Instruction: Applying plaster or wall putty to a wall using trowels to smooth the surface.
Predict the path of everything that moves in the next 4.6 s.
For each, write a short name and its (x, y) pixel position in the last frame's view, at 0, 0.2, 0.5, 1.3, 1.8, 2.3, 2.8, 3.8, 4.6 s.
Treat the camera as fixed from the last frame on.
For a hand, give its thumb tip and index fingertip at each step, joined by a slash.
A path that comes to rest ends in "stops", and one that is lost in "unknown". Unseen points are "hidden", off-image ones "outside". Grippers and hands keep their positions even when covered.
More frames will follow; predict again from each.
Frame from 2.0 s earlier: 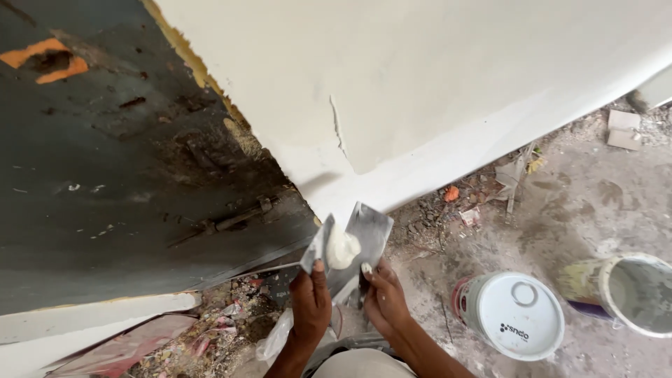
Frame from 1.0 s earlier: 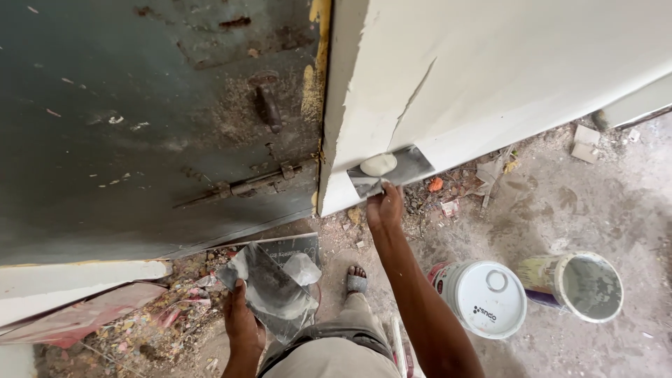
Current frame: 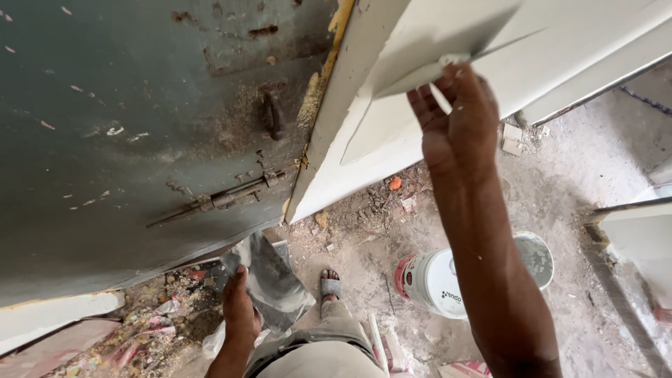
rectangular steel putty blade: (268, 281) (270, 284) (285, 288) (243, 266) (248, 273) (255, 279) (211, 291) (291, 236) (225, 304)
rectangular steel putty blade: (452, 67) (478, 75) (423, 192) (373, 186) (381, 139) (448, 74) (391, 128) (333, 248) (345, 191)
left hand: (242, 271)/(239, 267) (243, 272)/(242, 265) (259, 267)/(273, 262) (215, 270)/(225, 262) unknown
right hand: (449, 73)/(448, 73) (490, 81)/(488, 85) (423, 229)/(426, 188) (368, 201)/(373, 195) (364, 146)/(374, 140) (428, 80)/(430, 70) (378, 202)/(380, 178) (339, 276)/(335, 257) (344, 205)/(349, 193)

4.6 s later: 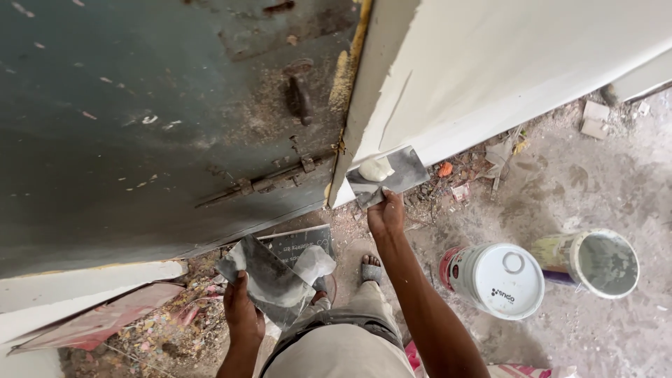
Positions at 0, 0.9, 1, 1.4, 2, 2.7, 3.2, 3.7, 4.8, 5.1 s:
rectangular steel putty blade: (267, 280) (285, 266) (285, 266) (294, 264) (334, 235) (259, 243) (239, 276) (246, 272) (232, 258) (246, 261)
rectangular steel putty blade: (386, 176) (412, 115) (417, 105) (460, 53) (462, 162) (401, 211) (381, 161) (424, 103) (320, 265) (381, 187)
left hand: (242, 276)/(242, 269) (262, 260)/(262, 254) (262, 260)/(262, 254) (273, 250)/(269, 247) (318, 208)/(320, 211) (239, 221)/(258, 216) (221, 254)/(236, 248) (233, 249)/(248, 247) (228, 222)/(245, 220) (224, 233)/(238, 227)
right hand: (385, 191)/(391, 178) (407, 115)/(413, 116) (416, 102)/(417, 106) (469, 52)/(474, 53) (460, 202)/(462, 159) (388, 243)/(389, 230) (371, 172)/(378, 167) (391, 115)/(417, 104) (330, 270)/(326, 259) (369, 203)/(381, 188)

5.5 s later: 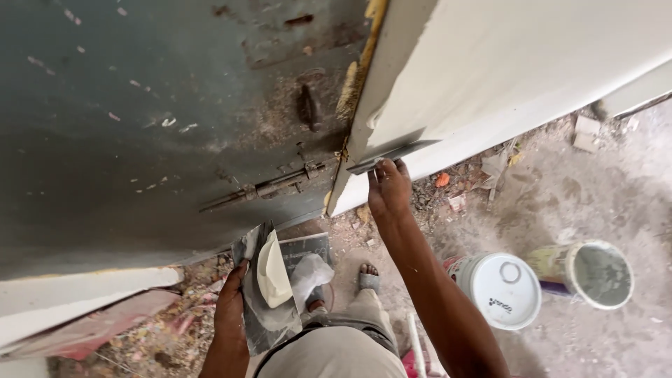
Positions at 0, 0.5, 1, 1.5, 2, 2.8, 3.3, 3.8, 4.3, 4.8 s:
rectangular steel putty blade: (267, 286) (291, 282) (293, 288) (288, 273) (249, 282) (259, 290) (222, 290) (233, 255) (254, 281) (246, 300)
rectangular steel putty blade: (391, 156) (436, 106) (488, 123) (350, 277) (382, 167) (444, 81) (408, 109) (304, 298) (363, 227) (373, 203)
left hand: (242, 265)/(254, 256) (269, 259)/(282, 252) (270, 263)/(285, 256) (268, 245)/(286, 240) (224, 259)/(237, 251) (241, 260)/(254, 251) (199, 263)/(216, 254) (214, 241)/(235, 239) (217, 258)/(231, 248) (211, 283)/(230, 270)
right hand: (379, 161)/(386, 154) (440, 101)/(434, 104) (480, 186)/(487, 148) (364, 272)/(362, 252) (372, 173)/(378, 168) (404, 88)/(421, 82) (371, 184)/(379, 143) (314, 310)/(306, 309) (368, 254)/(366, 237) (382, 230)/(382, 219)

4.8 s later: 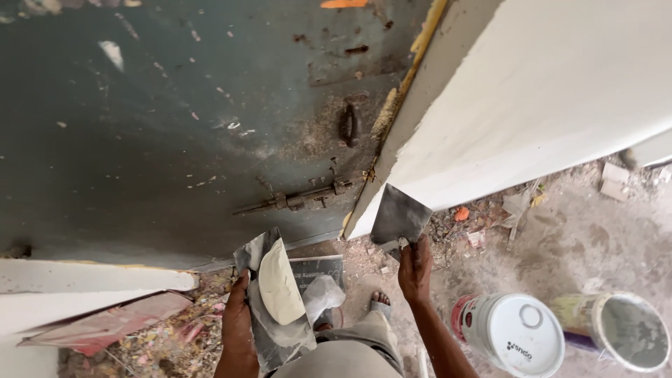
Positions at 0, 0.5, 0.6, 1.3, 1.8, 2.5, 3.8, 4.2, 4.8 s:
rectangular steel putty blade: (274, 297) (282, 300) (282, 299) (285, 299) (299, 300) (294, 275) (262, 269) (256, 271) (252, 272)
rectangular steel putty blade: (400, 220) (390, 235) (387, 243) (393, 250) (404, 248) (408, 240) (418, 155) (394, 173) (373, 203)
left hand: (245, 275)/(261, 267) (251, 277)/(268, 269) (251, 277)/(267, 269) (252, 280)/(268, 270) (266, 277)/(284, 268) (271, 245)/(287, 247) (245, 236)/(263, 240) (238, 240)/(254, 241) (234, 240)/(252, 243)
right hand: (406, 247)/(408, 236) (401, 251)/(395, 246) (396, 258)/(395, 244) (393, 263)/(402, 238) (405, 261)/(412, 239) (407, 258)/(415, 244) (409, 177)/(415, 171) (386, 187)/(393, 179) (369, 212)/(376, 207)

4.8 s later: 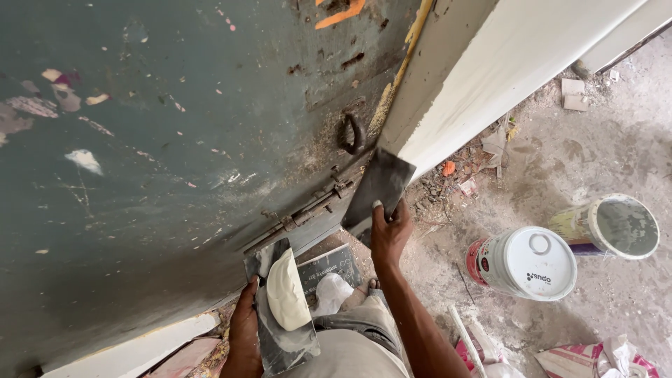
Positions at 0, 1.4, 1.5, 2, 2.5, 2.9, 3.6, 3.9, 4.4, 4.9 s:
rectangular steel putty blade: (281, 305) (298, 288) (297, 295) (292, 302) (291, 302) (321, 286) (319, 298) (321, 316) (324, 312) (322, 298)
rectangular steel putty blade: (378, 196) (416, 172) (420, 153) (397, 174) (377, 226) (364, 293) (402, 212) (406, 189) (411, 162) (448, 119)
left hand: (253, 280)/(269, 274) (262, 261)/(281, 252) (263, 267)/(283, 259) (259, 275)/(275, 268) (258, 276)/(274, 271) (291, 254)/(305, 250) (287, 275)/(298, 267) (286, 299)/(297, 286) (290, 296)/(302, 282) (292, 280)/(302, 272)
right hand: (378, 206)/(382, 199) (426, 192)/(430, 196) (427, 170)/(431, 177) (404, 183)/(405, 192) (387, 230)/(388, 229) (370, 280)/(372, 289) (409, 216)/(410, 218) (412, 188)/(413, 190) (418, 157)/(415, 160) (464, 108)/(456, 113)

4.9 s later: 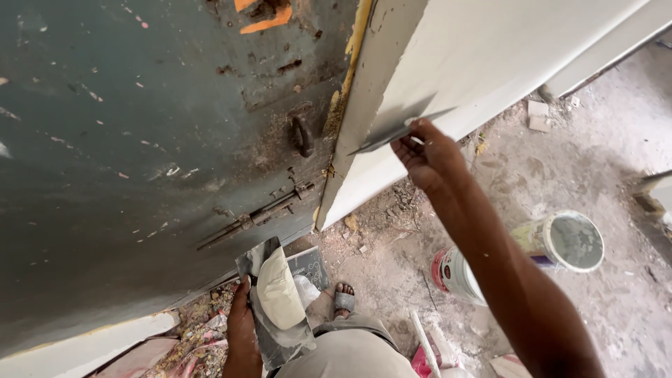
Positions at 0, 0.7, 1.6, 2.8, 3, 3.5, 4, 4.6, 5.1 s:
rectangular steel putty blade: (275, 300) (277, 298) (344, 282) (404, 240) (415, 245) (414, 292) (415, 279) (415, 262) (424, 234)
rectangular steel putty blade: (401, 131) (512, 88) (464, 274) (491, 296) (447, 295) (470, 248) (477, 313) (493, 283) (531, 330)
left hand: (245, 281)/(258, 273) (247, 271)/(263, 266) (310, 252)/(319, 246) (383, 241)/(363, 231) (400, 252)/(395, 235) (408, 296)/(401, 301) (340, 304)/(346, 304) (410, 228)/(408, 235) (420, 203)/(418, 209)
right hand: (415, 122)/(408, 126) (574, 97)/(575, 97) (472, 303)/(484, 273) (503, 350)/(499, 331) (469, 301)/(461, 298) (476, 262)/(472, 248) (497, 324)/(488, 285) (486, 303)/(486, 292) (533, 342)/(541, 333)

